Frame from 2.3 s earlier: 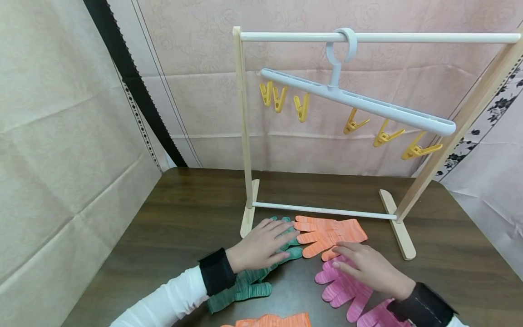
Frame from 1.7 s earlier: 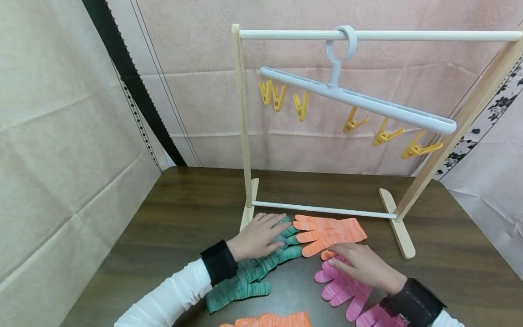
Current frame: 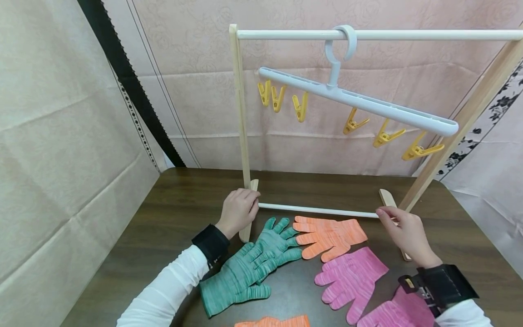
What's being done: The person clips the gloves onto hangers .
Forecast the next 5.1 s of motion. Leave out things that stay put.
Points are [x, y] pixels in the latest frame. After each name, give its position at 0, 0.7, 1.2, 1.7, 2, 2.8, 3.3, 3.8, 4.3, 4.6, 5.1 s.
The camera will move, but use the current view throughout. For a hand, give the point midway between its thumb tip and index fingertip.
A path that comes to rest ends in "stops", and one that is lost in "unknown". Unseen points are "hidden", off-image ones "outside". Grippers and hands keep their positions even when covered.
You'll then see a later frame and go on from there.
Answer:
left hand: [256, 197] [255, 193] [270, 181] [280, 165] [283, 154] [288, 137] [292, 126] [296, 120] [300, 112] [298, 108] [298, 107]
right hand: [377, 211] [392, 204] [387, 204] [381, 206] [377, 210] [365, 222] [361, 229] [356, 234] [346, 228] [315, 255] [293, 315]

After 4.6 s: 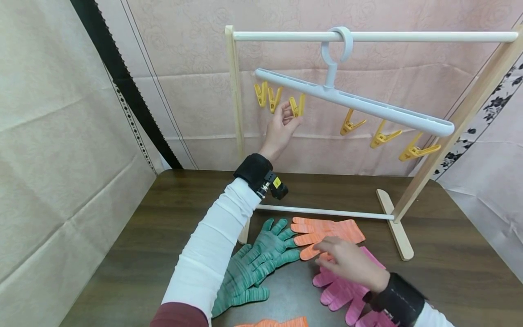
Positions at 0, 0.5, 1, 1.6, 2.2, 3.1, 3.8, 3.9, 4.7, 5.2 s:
orange knit glove: [271, 323] [271, 323] [269, 324] [270, 318] [280, 311] [289, 305] [294, 299] stops
left hand: [295, 109] [295, 108] [294, 108] [295, 108] [296, 104] [300, 109] [301, 113] [301, 113] [302, 118] [302, 118]
right hand: [314, 256] [292, 317] outside outside [293, 304] [299, 285] [339, 227] [344, 224] [356, 235] [356, 237]

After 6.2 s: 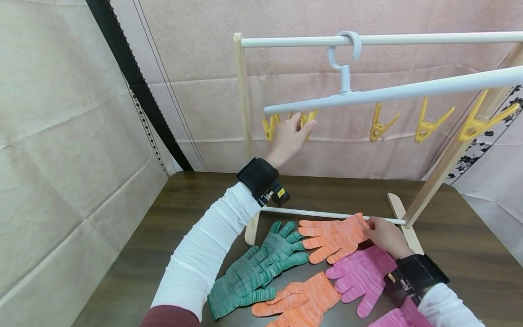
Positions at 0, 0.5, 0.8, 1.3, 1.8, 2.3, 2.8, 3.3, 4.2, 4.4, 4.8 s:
orange knit glove: [336, 235] [333, 231] [330, 227] [325, 216] [321, 208] [313, 198] [308, 192] [304, 182] [304, 176] stops
right hand: [365, 232] [355, 219] [349, 211] [340, 197] [333, 185] [326, 174] [322, 167] [318, 156] [315, 146] [314, 144] [315, 141]

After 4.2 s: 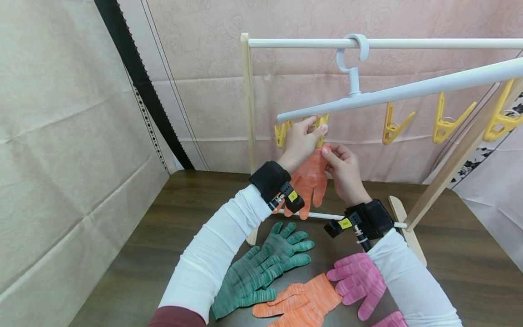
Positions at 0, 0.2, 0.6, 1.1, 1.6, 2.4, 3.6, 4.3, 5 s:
orange knit glove: [310, 178] [311, 177] [311, 177] [309, 177] [311, 176] [313, 174] [316, 168] [312, 160] [311, 157]
left hand: [322, 119] [322, 120] [322, 120] [317, 121] [312, 120] [309, 131] [302, 149] [294, 151] [289, 152]
right hand: [320, 147] [320, 146] [321, 143] [319, 140] [320, 146] [321, 158] [329, 185] [334, 202] [334, 220]

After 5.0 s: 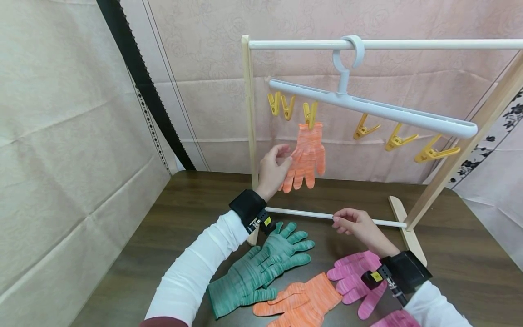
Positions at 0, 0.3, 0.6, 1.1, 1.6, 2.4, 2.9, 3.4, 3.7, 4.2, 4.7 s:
left hand: [288, 151] [289, 151] [292, 152] [295, 156] [299, 159] [307, 161] [316, 162] [325, 158] [329, 155] [334, 151] [342, 146]
right hand: [333, 219] [330, 226] [327, 235] [326, 244] [324, 262] [319, 279] [317, 278] [319, 279] stops

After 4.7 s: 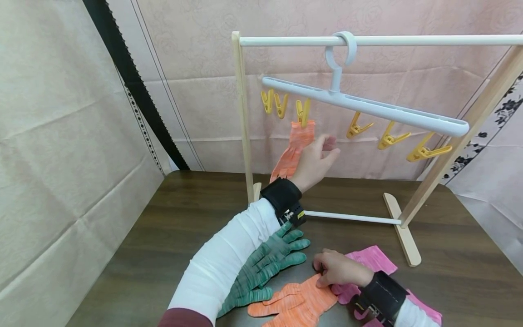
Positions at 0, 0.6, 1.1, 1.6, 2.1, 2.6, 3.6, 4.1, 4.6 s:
light blue hanger with yellow clips: [345, 101] [345, 101] [345, 101] [345, 101] [345, 101] [342, 102] [340, 102] [335, 102] [333, 101]
left hand: [336, 144] [342, 137] [351, 133] [358, 132] [363, 128] [367, 126] [362, 130] [356, 131] [354, 132]
right hand: [316, 279] [314, 283] [313, 283] [311, 282] [311, 285] [311, 288] [316, 292] [313, 281] [313, 270]

